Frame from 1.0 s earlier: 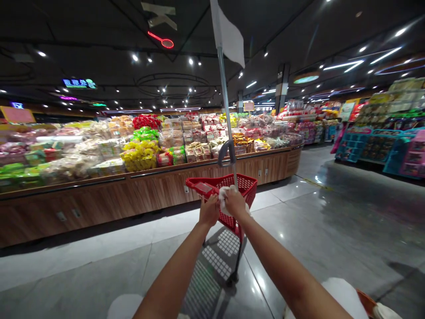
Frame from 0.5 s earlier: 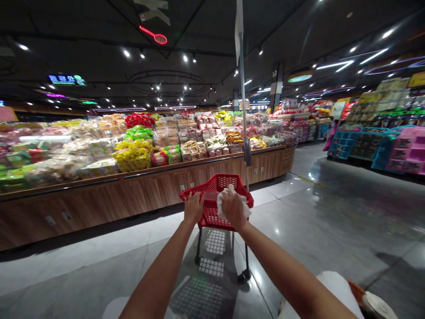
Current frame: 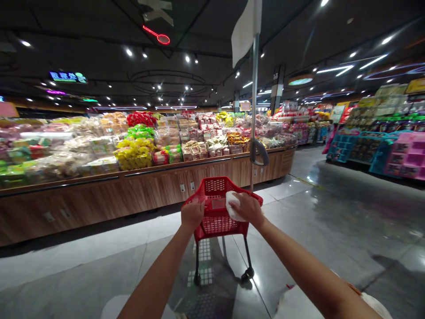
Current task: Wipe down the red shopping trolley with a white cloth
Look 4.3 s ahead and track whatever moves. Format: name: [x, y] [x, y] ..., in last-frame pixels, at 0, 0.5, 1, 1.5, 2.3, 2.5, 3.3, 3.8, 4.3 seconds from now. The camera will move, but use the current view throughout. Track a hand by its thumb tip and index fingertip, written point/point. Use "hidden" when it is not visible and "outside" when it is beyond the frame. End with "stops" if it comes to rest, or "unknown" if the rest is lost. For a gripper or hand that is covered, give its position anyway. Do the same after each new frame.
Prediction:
red shopping trolley: [221, 211] [219, 210] [221, 209] [222, 208] [223, 209] [223, 206] [223, 202] [225, 203] [225, 207]
white cloth: [233, 204] [241, 202] [231, 199] [226, 199] [217, 207] [225, 206] [241, 220] [225, 209] [235, 213]
left hand: [203, 200]/[198, 209] [201, 206]/[200, 214] [207, 206]/[206, 213] [211, 205]/[210, 213] [196, 201]/[202, 201] unknown
right hand: [231, 202]/[234, 193] [239, 204]/[232, 197] [233, 202]/[227, 198] [223, 201]/[219, 196] [213, 207]/[210, 207] [221, 205]/[220, 208] [247, 197]/[240, 195] [242, 203]/[244, 210] [245, 209]/[247, 217]

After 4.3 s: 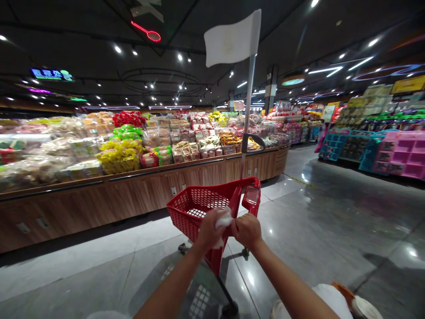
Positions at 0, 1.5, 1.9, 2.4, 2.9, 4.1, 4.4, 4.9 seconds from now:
red shopping trolley: [211, 217] [206, 218] [208, 220] [205, 224] [204, 225] [210, 225] [210, 219] [216, 218]
white cloth: [222, 223] [224, 226] [216, 229] [229, 230] [222, 230] [164, 250] [182, 254] [189, 262]
left hand: [219, 220]/[224, 207] [230, 219]/[232, 213] [219, 225]/[223, 217] [235, 224]/[237, 215] [226, 226]/[227, 218] [168, 250]/[172, 245] [201, 243]/[201, 237] [191, 265]/[196, 255]
right hand: [233, 220]/[235, 227] [245, 209]/[243, 213] [240, 210]/[243, 215] [241, 211]/[243, 217] [238, 210]/[241, 217] [225, 218]/[227, 222] [207, 235]/[208, 236] [226, 224]/[225, 228]

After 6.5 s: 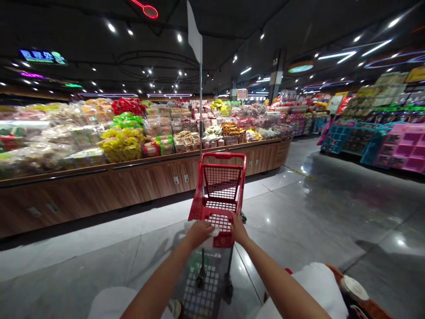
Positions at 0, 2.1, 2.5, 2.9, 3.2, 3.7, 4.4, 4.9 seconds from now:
red shopping trolley: [219, 200] [198, 206] [197, 206] [196, 209] [197, 205] [201, 206] [205, 208] [206, 214]
white cloth: [209, 233] [214, 244] [208, 246] [203, 244] [200, 240] [201, 244] [201, 223] [179, 215]
left hand: [211, 235]/[215, 231] [228, 236]/[227, 229] [209, 245]/[209, 242] [221, 233]/[222, 231] [200, 244]/[205, 239] [206, 250]/[214, 240] [208, 225]/[214, 217] [184, 215]/[190, 206]

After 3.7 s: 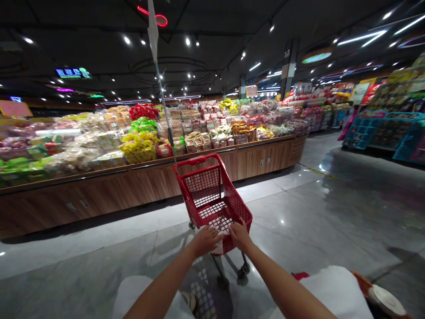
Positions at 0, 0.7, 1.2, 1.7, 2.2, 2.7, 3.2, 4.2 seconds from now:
red shopping trolley: [212, 204] [216, 206] [218, 212] [215, 211] [215, 212] [216, 209] [213, 211] [230, 201]
white cloth: [214, 240] [213, 220] [192, 212] [225, 220] [191, 213] [200, 210] [166, 205] [201, 206]
left hand: [218, 247]/[226, 237] [220, 223]/[225, 215] [197, 212]/[202, 204] [231, 222]/[237, 215] [200, 213]/[207, 205] [204, 214]/[213, 211] [160, 213]/[171, 211] [210, 204]/[213, 204]
right hand: [229, 227]/[226, 234] [232, 227]/[228, 224] [245, 223]/[248, 228] [242, 222]/[244, 225] [242, 219]/[244, 224] [243, 219]/[244, 223] [248, 210]/[248, 214] [226, 200]/[226, 204]

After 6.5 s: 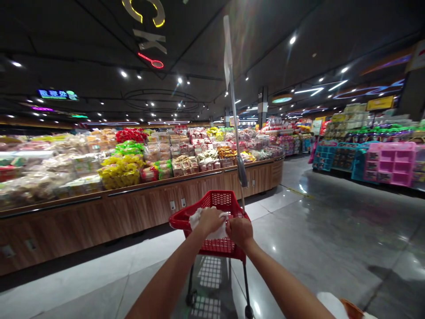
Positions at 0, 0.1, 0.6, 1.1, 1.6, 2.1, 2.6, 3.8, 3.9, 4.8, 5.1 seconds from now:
red shopping trolley: [214, 223] [214, 225] [211, 225] [210, 225] [208, 227] [208, 227] [208, 227] [210, 226] [211, 226] [212, 236] [210, 239]
white cloth: [210, 223] [208, 224] [205, 229] [178, 230] [199, 225] [190, 230] [193, 228] [178, 240] [189, 239] [215, 244] [233, 249]
left hand: [223, 217]/[222, 218] [220, 214]/[215, 217] [217, 223]/[220, 217] [187, 219]/[186, 220] [209, 211]/[205, 217] [201, 222]/[202, 218] [202, 215]/[200, 216] [185, 228]/[189, 223] [191, 223]/[195, 225] [215, 230]/[220, 228] [237, 238]/[236, 235]
right hand: [228, 222]/[231, 228] [228, 223]/[230, 228] [227, 223]/[229, 227] [226, 223]/[228, 228] [224, 223]/[226, 228] [224, 222]/[226, 228] [224, 223]/[226, 228] [236, 211]/[234, 214] [231, 210]/[227, 210] [239, 226]/[241, 231] [247, 230]/[249, 232]

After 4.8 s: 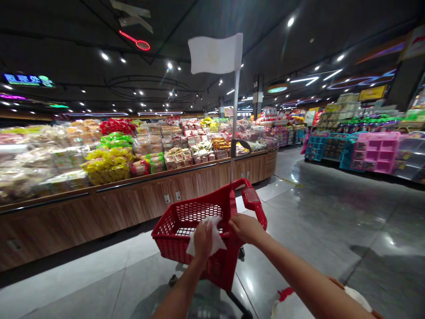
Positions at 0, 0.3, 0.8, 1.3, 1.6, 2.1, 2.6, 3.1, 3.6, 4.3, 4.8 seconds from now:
red shopping trolley: [205, 230] [203, 234] [201, 231] [201, 230] [200, 227] [205, 226] [208, 226] [218, 217] [228, 220] [217, 217] [203, 221]
white cloth: [209, 237] [227, 241] [220, 236] [183, 243] [219, 234] [168, 252] [179, 252] [198, 265] [200, 248] [210, 257] [197, 262]
left hand: [208, 224]/[213, 222] [231, 231]/[230, 228] [228, 229]/[227, 220] [196, 236]/[197, 229] [229, 226]/[230, 217] [183, 242]/[185, 236] [187, 245]/[191, 238] [204, 261]/[205, 250] [202, 252]/[206, 243] [218, 254]/[223, 242] [200, 263]/[201, 251]
right hand: [232, 219]/[234, 224] [241, 223]/[243, 224] [234, 221]/[236, 224] [234, 216]/[236, 220] [233, 216]/[236, 220] [238, 210]/[240, 212] [231, 234]/[221, 222] [218, 250]/[212, 237] [237, 236]/[236, 243] unknown

